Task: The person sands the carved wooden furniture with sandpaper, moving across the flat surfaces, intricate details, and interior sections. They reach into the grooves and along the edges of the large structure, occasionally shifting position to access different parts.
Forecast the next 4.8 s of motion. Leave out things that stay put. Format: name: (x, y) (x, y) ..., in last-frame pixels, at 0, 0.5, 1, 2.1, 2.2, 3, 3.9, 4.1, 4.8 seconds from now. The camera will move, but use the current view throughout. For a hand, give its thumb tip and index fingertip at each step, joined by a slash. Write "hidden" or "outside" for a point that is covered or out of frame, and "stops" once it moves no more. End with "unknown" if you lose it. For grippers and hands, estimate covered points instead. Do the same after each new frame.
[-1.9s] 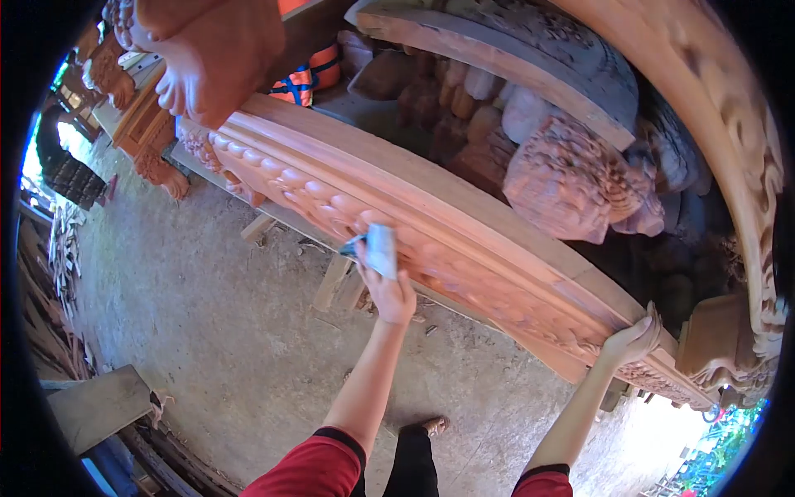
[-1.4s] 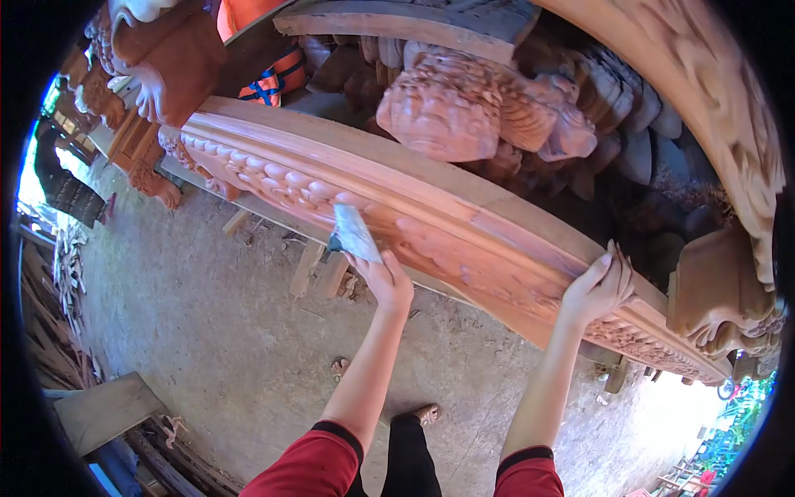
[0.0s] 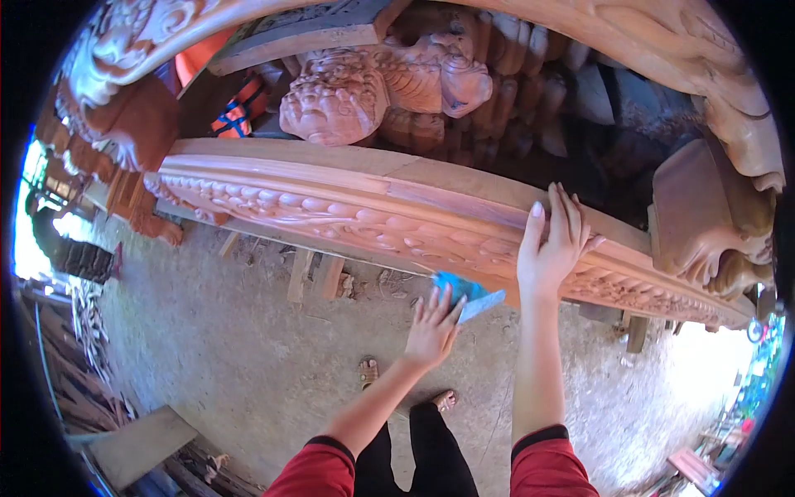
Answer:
folded blue-grey sandpaper: (467, 297) (470, 350) (608, 276) (558, 260) (555, 261) (534, 249) (613, 276) (686, 313) (666, 308)
left hand: (454, 326)/(459, 300) (430, 353)/(446, 344) (385, 177)/(381, 147) (397, 192)/(379, 157) (397, 189)/(380, 157) (391, 188)/(379, 158) (600, 208)/(585, 187) (591, 199)/(562, 203) (590, 198)/(561, 195)
right hand: (542, 206)/(556, 191) (469, 349)/(473, 343) (590, 271)/(608, 268) (520, 264)/(567, 255) (527, 269)/(563, 259) (518, 261)/(527, 240) (596, 289)/(607, 272) (674, 307)/(682, 304) (654, 306)/(662, 302)

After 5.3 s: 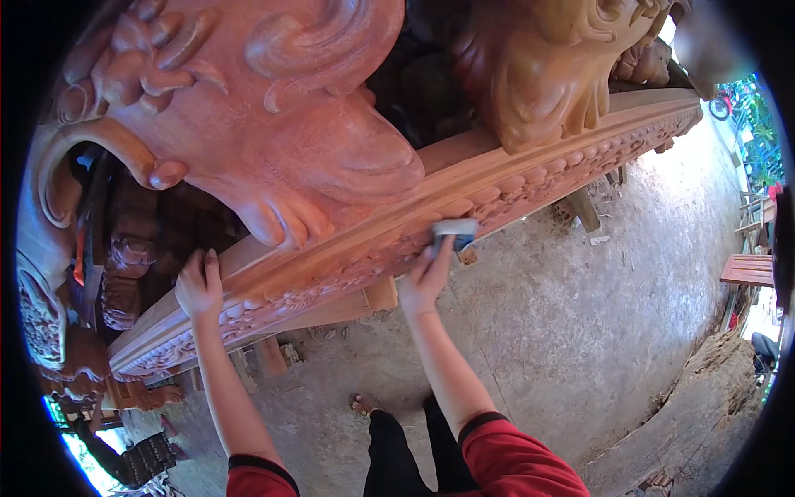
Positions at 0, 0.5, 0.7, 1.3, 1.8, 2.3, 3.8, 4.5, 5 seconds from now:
folded blue-grey sandpaper: (453, 234) (377, 345) (438, 374) (520, 342) (496, 178) (557, 170) (530, 180) (542, 181) (537, 199)
left hand: (209, 250)/(207, 261) (214, 252)/(209, 265) (213, 254)/(208, 271) (240, 228)/(237, 223) (275, 229)/(230, 210) (273, 232)/(236, 216) (272, 239)/(226, 222) (273, 236)/(230, 222) (279, 234)/(233, 219)
right hand: (428, 251)/(448, 229) (373, 365)/(373, 344) (432, 391)/(440, 368) (518, 352)/(534, 333) (497, 203)/(487, 180) (505, 198)/(507, 177) (497, 222)/(520, 185) (514, 203)/(541, 179) (517, 224)/(538, 203)

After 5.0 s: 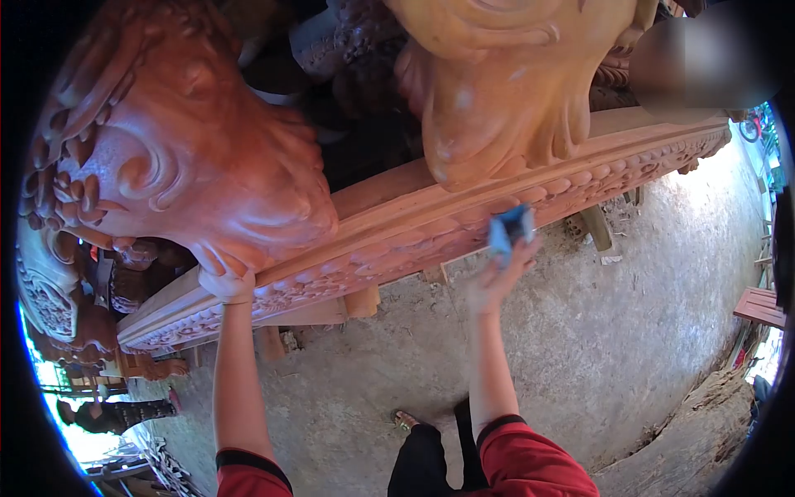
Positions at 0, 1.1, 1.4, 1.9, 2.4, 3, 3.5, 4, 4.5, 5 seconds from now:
folded blue-grey sandpaper: (511, 230) (458, 394) (755, 258) hidden hidden hidden hidden hidden hidden hidden
left hand: (246, 252)/(203, 241) (228, 247)/(219, 243) (183, 330)/(167, 299) unknown
right hand: (485, 255)/(512, 234) (474, 407)/(475, 400) (764, 318)/(745, 255) unknown

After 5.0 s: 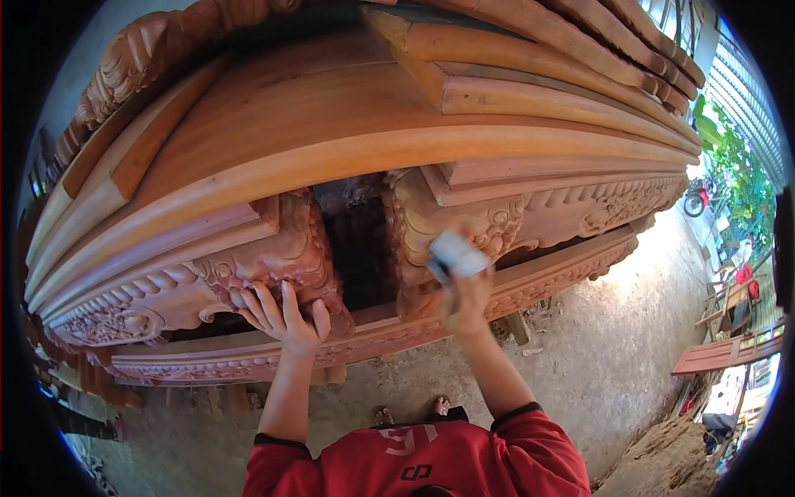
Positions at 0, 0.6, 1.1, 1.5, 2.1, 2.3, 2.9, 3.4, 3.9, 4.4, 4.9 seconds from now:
folded blue-grey sandpaper: (456, 257) (498, 270) (501, 307) (637, 265) (667, 202) (613, 204) (611, 204) (619, 181) (611, 184) (621, 188) (648, 210)
left hand: (316, 301)/(279, 279) (318, 303)/(296, 279) (316, 306)/(291, 283) (340, 315)/(275, 302) (508, 254)/(468, 234) (535, 267)/(492, 231) (521, 272)/(473, 235) (522, 268)/(470, 237) (513, 266)/(461, 239) (490, 257)/(451, 240) (480, 262)/(449, 241)
right hand: (447, 284)/(450, 259) (467, 299)/(471, 284) (509, 328)/(518, 311) (607, 274)/(620, 262) (650, 207)/(654, 199) (598, 224)/(607, 206) (610, 225)/(609, 213) (628, 198)/(629, 184) (609, 211)/(609, 198) (599, 209)/(601, 193) (629, 226)/(635, 213)

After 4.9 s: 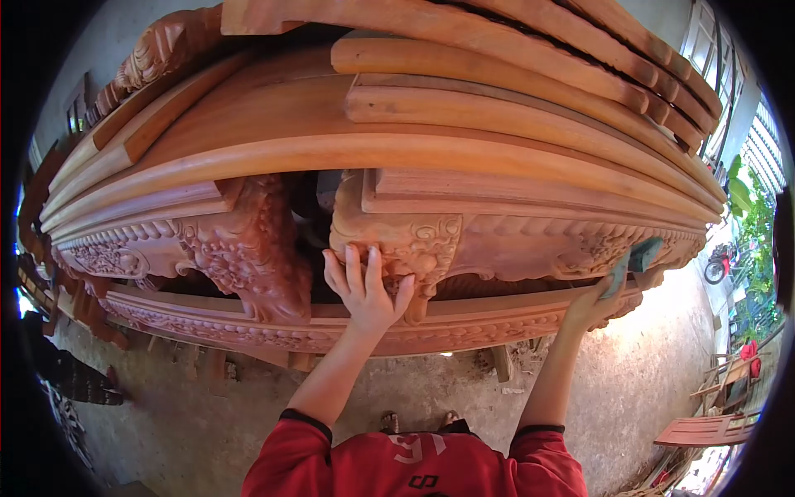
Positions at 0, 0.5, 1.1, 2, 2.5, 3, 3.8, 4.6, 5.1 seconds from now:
folded blue-grey sandpaper: (636, 260) (629, 257) (658, 252) (678, 246) (691, 245) (698, 244) (654, 233) (661, 239) (687, 234)
left hand: (409, 277)/(373, 248) (414, 275)/(371, 247) (497, 266)/(470, 259) (552, 270)/(530, 249) (548, 269)/(530, 250) (547, 271)/(523, 250) (526, 275)/(514, 253) (635, 269)/(639, 251) (638, 259)/(642, 242)
right hand: (609, 274)/(621, 261) (606, 267)/(621, 256) (645, 268)/(649, 258) (664, 257)/(669, 246) (677, 253)/(682, 244) (680, 250)/(686, 241) (652, 251)/(656, 237) (669, 255)/(670, 241) (685, 255)/(687, 243)

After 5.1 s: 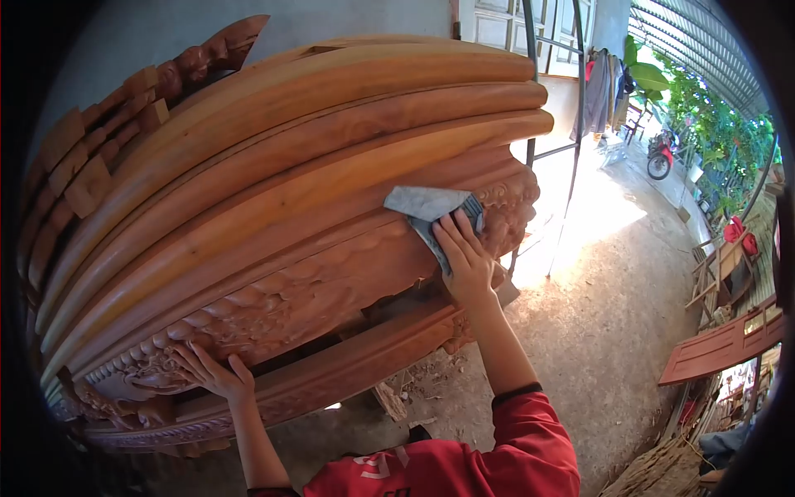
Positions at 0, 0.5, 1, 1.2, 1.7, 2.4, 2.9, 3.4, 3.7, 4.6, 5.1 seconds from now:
folded blue-grey sandpaper: (432, 209) (506, 209) (546, 214) (494, 281) (524, 343) (506, 265) (507, 265) (509, 265) (482, 220) (422, 218) (417, 219)
right hand: (453, 251)/(436, 229) (499, 236)/(505, 213) (519, 247)/(524, 227) (486, 299)/(491, 280) (518, 358)/(524, 347) (507, 268)/(503, 260) (512, 274)/(504, 265) (509, 262)/(498, 254) (485, 235)/(473, 226) (440, 222)/(423, 214) (435, 222)/(420, 214)

